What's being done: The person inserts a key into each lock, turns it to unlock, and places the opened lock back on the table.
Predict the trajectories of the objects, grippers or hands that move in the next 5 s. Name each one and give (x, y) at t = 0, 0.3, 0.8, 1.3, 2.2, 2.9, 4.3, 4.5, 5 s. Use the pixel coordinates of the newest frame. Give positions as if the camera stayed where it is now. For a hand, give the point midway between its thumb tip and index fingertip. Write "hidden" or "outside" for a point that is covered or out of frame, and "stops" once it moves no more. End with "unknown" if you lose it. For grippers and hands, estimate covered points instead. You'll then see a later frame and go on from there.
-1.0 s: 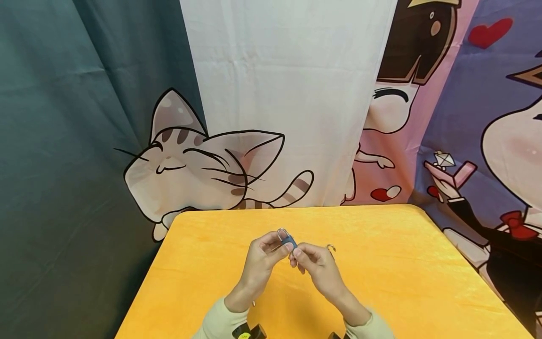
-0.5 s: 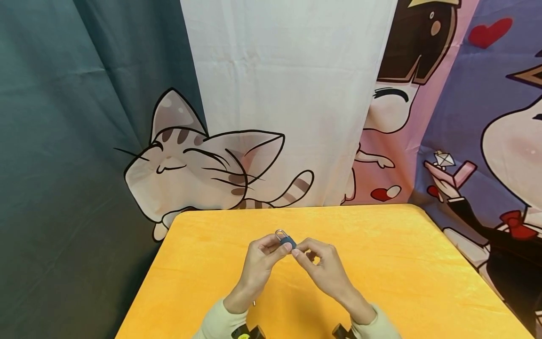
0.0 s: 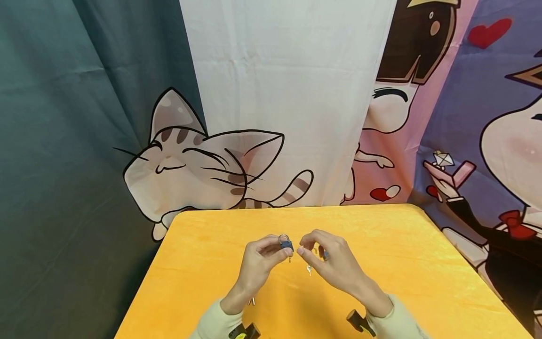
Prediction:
small blue padlock with key: (286, 245) (285, 246) (282, 253) (285, 257) (286, 253) (285, 255) (279, 246) (280, 248) (284, 252)
left hand: (291, 249) (290, 252) (285, 257) (286, 262) (286, 259) (281, 257) (282, 249) (284, 250) (287, 255)
right hand: (299, 251) (296, 252) (291, 255) (292, 262) (291, 260) (296, 264) (305, 255) (305, 263) (303, 272)

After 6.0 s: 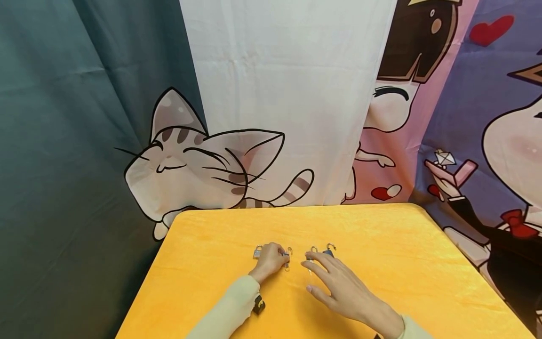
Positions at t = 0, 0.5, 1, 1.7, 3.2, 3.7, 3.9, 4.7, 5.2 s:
bunch of silver keys: (252, 295) (252, 295) (252, 295) (252, 295) (249, 292) (249, 292) (250, 292) (257, 277) (270, 261)
left hand: (288, 259) (284, 253) (279, 245) (261, 244) (249, 250) stops
right hand: (303, 276) (302, 275) (301, 268) (283, 259) (252, 283) (253, 284) (253, 285) (257, 274) (269, 262)

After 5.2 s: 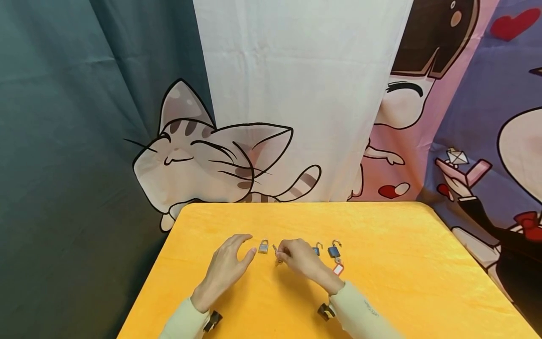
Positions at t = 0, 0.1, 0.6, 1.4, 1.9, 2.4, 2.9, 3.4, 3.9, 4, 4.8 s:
bunch of silver keys: (278, 257) (281, 255) (298, 247) (312, 242) (315, 243) (317, 245) (317, 245) (320, 246) (322, 242) (322, 242) (314, 242)
silver padlock: (263, 248) (263, 248) (263, 248) (263, 248) (265, 245) (266, 244) (266, 245) (267, 246) (269, 235) (271, 231) (283, 220)
left hand: (254, 244) (254, 244) (258, 240) (260, 241) (262, 242) (261, 250) (263, 251) (266, 254) (270, 238) (271, 234) (284, 222)
right hand: (276, 258) (280, 256) (297, 247) (312, 242) (315, 242) (317, 242) (317, 243) (320, 244) (321, 240) (321, 239) (315, 240)

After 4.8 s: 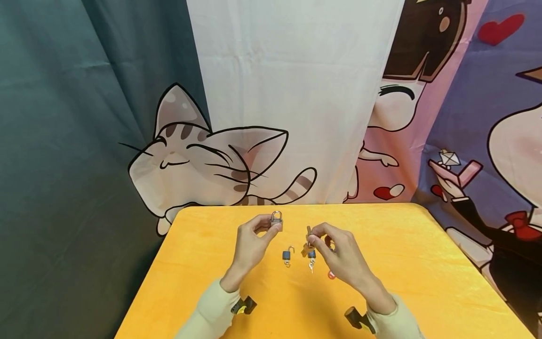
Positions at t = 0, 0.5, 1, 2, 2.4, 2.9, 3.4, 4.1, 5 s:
bunch of silver keys: (307, 243) (298, 249) (293, 249) (293, 252) (291, 253) (290, 262) (293, 264) (287, 269) (285, 272)
silver padlock: (276, 221) (281, 221) (284, 223) (289, 230) (291, 232) (292, 236) (293, 240) (294, 248) (295, 252)
left hand: (279, 224) (284, 222) (285, 222) (292, 230) (294, 232) (295, 236) (297, 240) (299, 253) (297, 257)
right hand: (309, 241) (298, 246) (291, 247) (292, 245) (291, 245) (289, 247) (289, 247) (302, 243) (298, 249)

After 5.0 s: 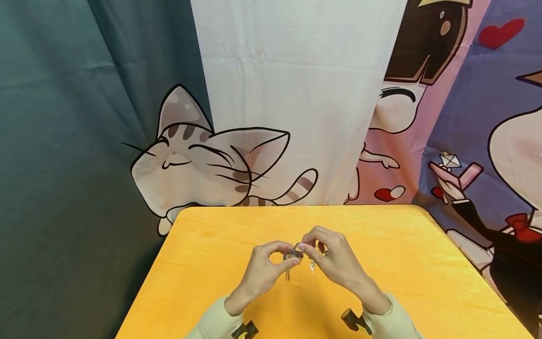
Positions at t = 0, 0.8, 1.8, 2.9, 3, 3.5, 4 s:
bunch of silver keys: (287, 272) hidden hidden (270, 259) (268, 259) (268, 262) (265, 265)
silver padlock: (296, 252) (291, 250) (284, 249) (274, 240) (273, 241) (272, 246) (269, 248)
left hand: (299, 257) (291, 255) (286, 253) (275, 242) (274, 242) (271, 246) (269, 245)
right hand: (299, 249) (305, 247) (307, 243) (302, 256) (301, 259) (299, 272) (297, 277)

